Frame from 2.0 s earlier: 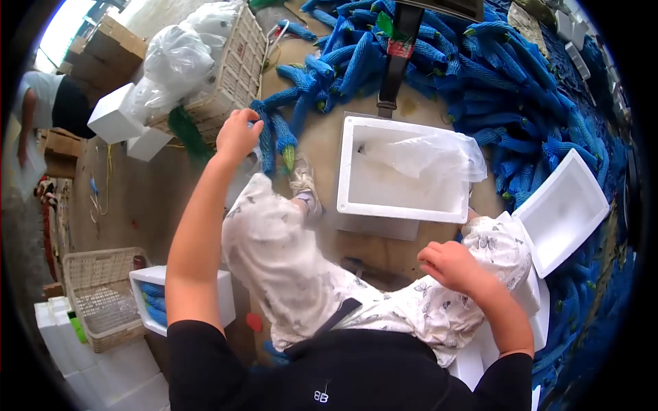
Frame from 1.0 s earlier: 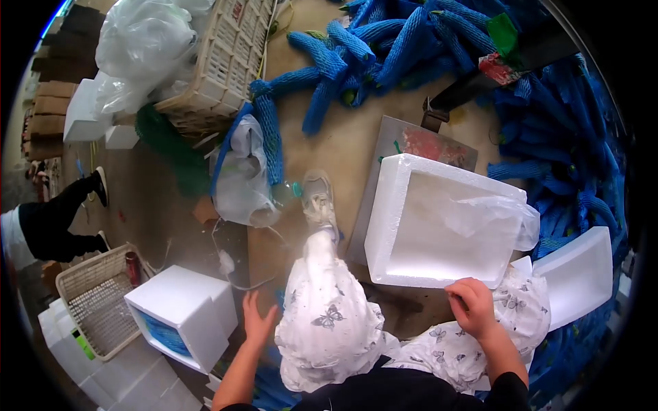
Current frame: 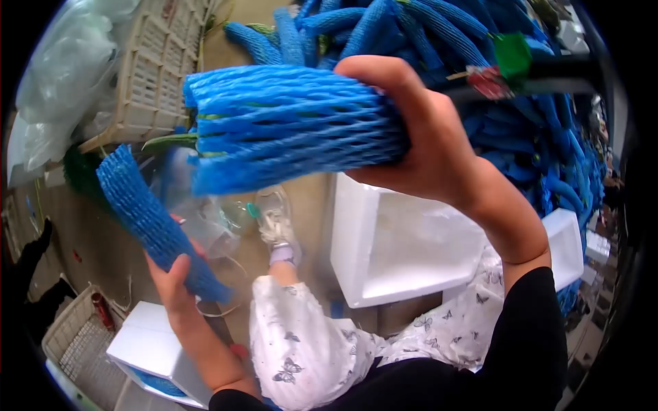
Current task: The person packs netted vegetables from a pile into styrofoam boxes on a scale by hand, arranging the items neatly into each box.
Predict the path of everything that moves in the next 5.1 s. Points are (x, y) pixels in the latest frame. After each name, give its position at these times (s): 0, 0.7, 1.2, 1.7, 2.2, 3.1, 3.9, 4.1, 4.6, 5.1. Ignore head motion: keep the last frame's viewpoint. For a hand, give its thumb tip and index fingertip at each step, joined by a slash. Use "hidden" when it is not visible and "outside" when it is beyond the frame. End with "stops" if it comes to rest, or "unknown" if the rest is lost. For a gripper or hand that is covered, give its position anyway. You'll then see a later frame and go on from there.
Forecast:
gourd in blue foam net: (156, 224) (401, 226) (379, 180) (368, 174) (347, 358) outside (391, 387) (440, 277) (428, 245) (426, 247)
gourd in blue foam net: (298, 128) (465, 272) (417, 230) (409, 246) outside hidden outside (420, 314) (404, 246) (396, 243)
clear plastic bag: (459, 230) (459, 230) (459, 230) (459, 230) (459, 230) (204, 296) (161, 291) stops
ice bottle in white plastic bag: hidden hidden hidden hidden hidden hidden hidden hidden (80, 78) (92, 68)
left hand: (184, 258)/(166, 221) (432, 262)/(425, 225) (402, 221)/(407, 178) (399, 218)/(388, 175) outside unknown
right hand: (344, 156)/(330, 79) (474, 287)/(474, 265) (406, 248)/(388, 215) (389, 254)/(373, 228) (433, 251)/(449, 215) unknown

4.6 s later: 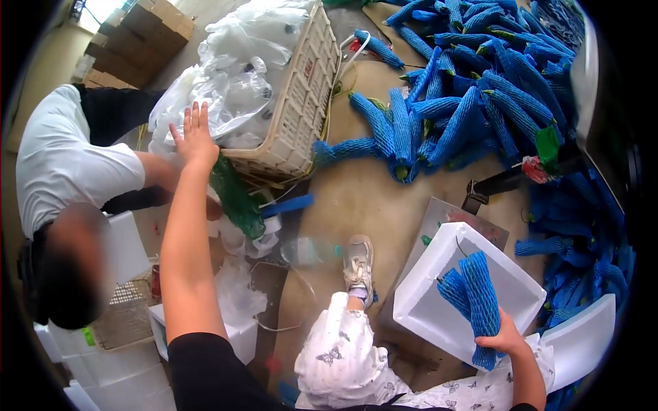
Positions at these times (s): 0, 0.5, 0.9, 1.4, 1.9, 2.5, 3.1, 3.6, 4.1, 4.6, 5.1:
gourd in blue foam net: (480, 306) (476, 302) (479, 308) (556, 326) (516, 309) (504, 290) (454, 289) (455, 277) (446, 284) (498, 299) hidden
gourd in blue foam net: (461, 300) (455, 296) (459, 301) (548, 315) (521, 312) (454, 271) (463, 269) (463, 269) (463, 269) (463, 269) hidden
ice bottle in white plastic bag: (236, 98) (249, 95) (249, 99) (511, 306) (441, 308) stops
gourd in blue foam net: (347, 150) (347, 150) (347, 150) (347, 150) (347, 150) (347, 150) (347, 150) (347, 150) (353, 166) (487, 316) (455, 271)
left hand: (208, 143)/(207, 103) (226, 82)/(224, 73) (234, 101)/(254, 78) (495, 328)/(520, 290) (471, 281)/(469, 260) (441, 287)/(434, 275) (432, 293)/(435, 281) (432, 278)/(440, 269) (340, 189)/(330, 179) (443, 315)/(469, 289) (462, 205)/(462, 188)
right hand: (477, 342)/(485, 307) (471, 337)/(479, 306) (471, 342)/(479, 311) (541, 358)/(534, 323) (510, 355)/(508, 314) (504, 321)/(514, 295) (459, 305)/(464, 287) (456, 297)/(457, 289) (451, 288)/(452, 279) (522, 324)/(515, 300) (466, 287)/(471, 287)

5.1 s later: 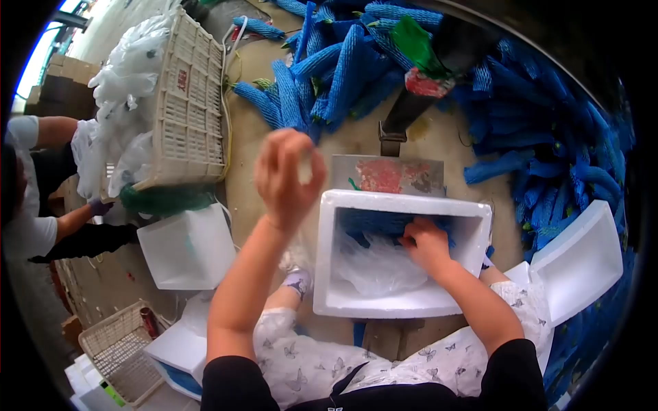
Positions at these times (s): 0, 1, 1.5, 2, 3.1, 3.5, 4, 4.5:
gourd in blue foam net: (289, 98) (268, 77) (279, 141) (397, 248) (417, 268) (399, 268) (391, 267) (387, 266)
gourd in blue foam net: (259, 103) (255, 80) (260, 112) (343, 255) (407, 239) (400, 241) stops
gourd in blue foam net: hidden (285, 118) (285, 118) (285, 118) (285, 118) (285, 118) (280, 101) (273, 119)
left hand: (323, 156)/(307, 138) (285, 89)/(254, 82) (276, 209)/(254, 129) (388, 279)/(412, 229) (363, 236)/(383, 215) (376, 254)/(403, 236) (311, 141)/(289, 111) (297, 130)/(284, 109)
right hand: (404, 240)/(410, 240) (395, 263)/(403, 248) (401, 254)/(403, 244) (429, 264)/(433, 238) (430, 286)/(427, 260) (410, 279)/(419, 268) (402, 287)/(421, 280) (398, 288)/(420, 279)

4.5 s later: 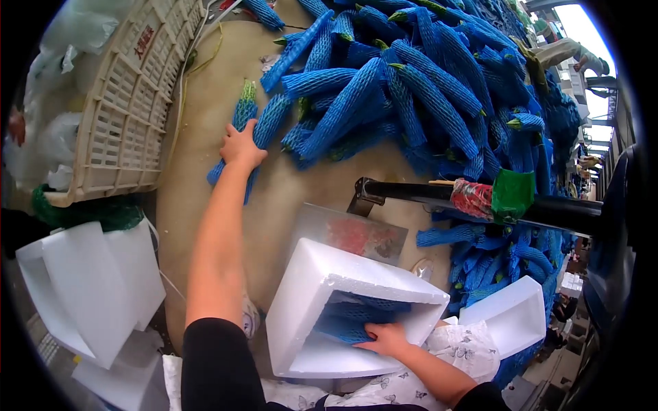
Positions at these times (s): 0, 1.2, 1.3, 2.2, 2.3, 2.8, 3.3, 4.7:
gourd in blue foam net: (347, 329) (382, 334) (382, 334) (382, 334) (382, 334) hidden hidden hidden
gourd in blue foam net: (236, 132) (359, 355) (342, 349) (357, 338) (359, 342) (348, 345) stops
gourd in blue foam net: (265, 128) (451, 332) (483, 314) (437, 325) (424, 329) (378, 327) (356, 314) (395, 327)
gourd in blue foam net: (342, 108) (342, 108) (342, 108) (342, 108) (342, 108) (342, 108) (349, 102) (424, 366)
gourd in blue foam net: hidden hidden hidden hidden hidden hidden (300, 144) (501, 351)
left hand: (262, 155)/(253, 123) (369, 368)/(372, 342) (367, 353)/(362, 338) (323, 346)/(336, 338) (327, 348)/(337, 343) (362, 247)/(368, 242) (329, 151)/(320, 121) (352, 367)/(377, 346)
right hand: (355, 347)/(376, 340) (458, 369)/(468, 351) (470, 362)/(476, 345) (441, 365)/(451, 344) (436, 361)/(452, 339) (383, 342)/(389, 340) (367, 314)/(373, 307) (485, 357)/(492, 348)

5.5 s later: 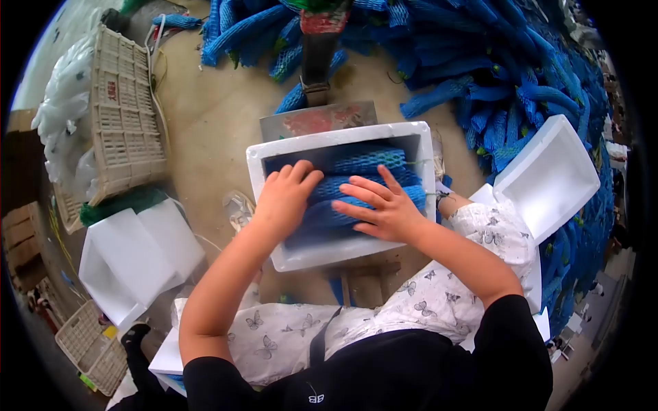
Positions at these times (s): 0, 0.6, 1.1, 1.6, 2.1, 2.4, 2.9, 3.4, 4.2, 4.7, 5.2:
gourd in blue foam net: (360, 191) (340, 207) (325, 190) (344, 188) (344, 188) (344, 188) (344, 188) (344, 188) (344, 188) (352, 187) (334, 198)
gourd in blue foam net: hidden (301, 53) (227, 94) (363, 219) (361, 238) (354, 233) (354, 244) (354, 244) (360, 239) (358, 237) (367, 231)
left hand: (303, 204)/(319, 176) (286, 75)/(276, 59) (213, 154)/(211, 130) (291, 230)/(312, 201) (317, 259)/(326, 237) (311, 250)/(323, 219) (297, 270)/(294, 242) (261, 232)/(255, 209) (317, 206)/(313, 185) (325, 190)/(313, 183) (348, 252)/(347, 229)
right hand: (363, 225)/(336, 208) (381, 213)/(358, 183) (363, 221)/(350, 182) (403, 191)/(396, 181) (402, 228)/(395, 207) (392, 230)/(391, 219) (419, 245)/(417, 233) (411, 211)/(410, 205) (382, 250)/(380, 219) (377, 247)/(379, 218) (375, 216)/(382, 191)

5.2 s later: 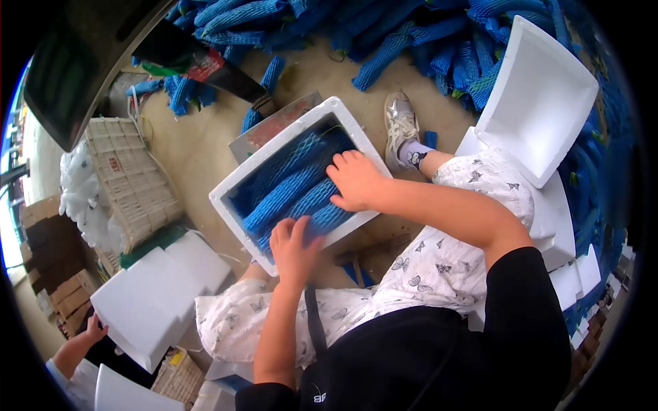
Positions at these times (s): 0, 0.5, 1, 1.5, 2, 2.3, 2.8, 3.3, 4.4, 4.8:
gourd in blue foam net: (288, 195) (289, 211) (291, 192) stops
gourd in blue foam net: (329, 216) (352, 147) (425, 93) stops
gourd in blue foam net: (382, 58) (382, 58) (382, 63) (413, 73) (387, 75) stops
gourd in blue foam net: hidden hidden hidden hidden hidden hidden (361, 26) (351, 95) stops
gourd in blue foam net: hidden outside outside outside outside outside outside outside (290, 214) (290, 214)
left hand: (318, 240)/(306, 219) (330, 247)/(307, 217) (310, 241)/(302, 219) (313, 240)/(304, 218) (308, 240)/(302, 219) (305, 244)/(301, 220) (311, 243)/(306, 216) (308, 243)/(307, 217) (226, 258)/(223, 273) (217, 256)/(215, 266)
right hand: (336, 199)/(337, 173) (408, 140)/(415, 124) (373, 64)/(382, 63) (400, 66)/(414, 66) (370, 15)/(399, 27) outside (379, 22)/(383, 1) (300, 11)/(310, 12) (324, 267)/(306, 261) (317, 271)/(301, 268)

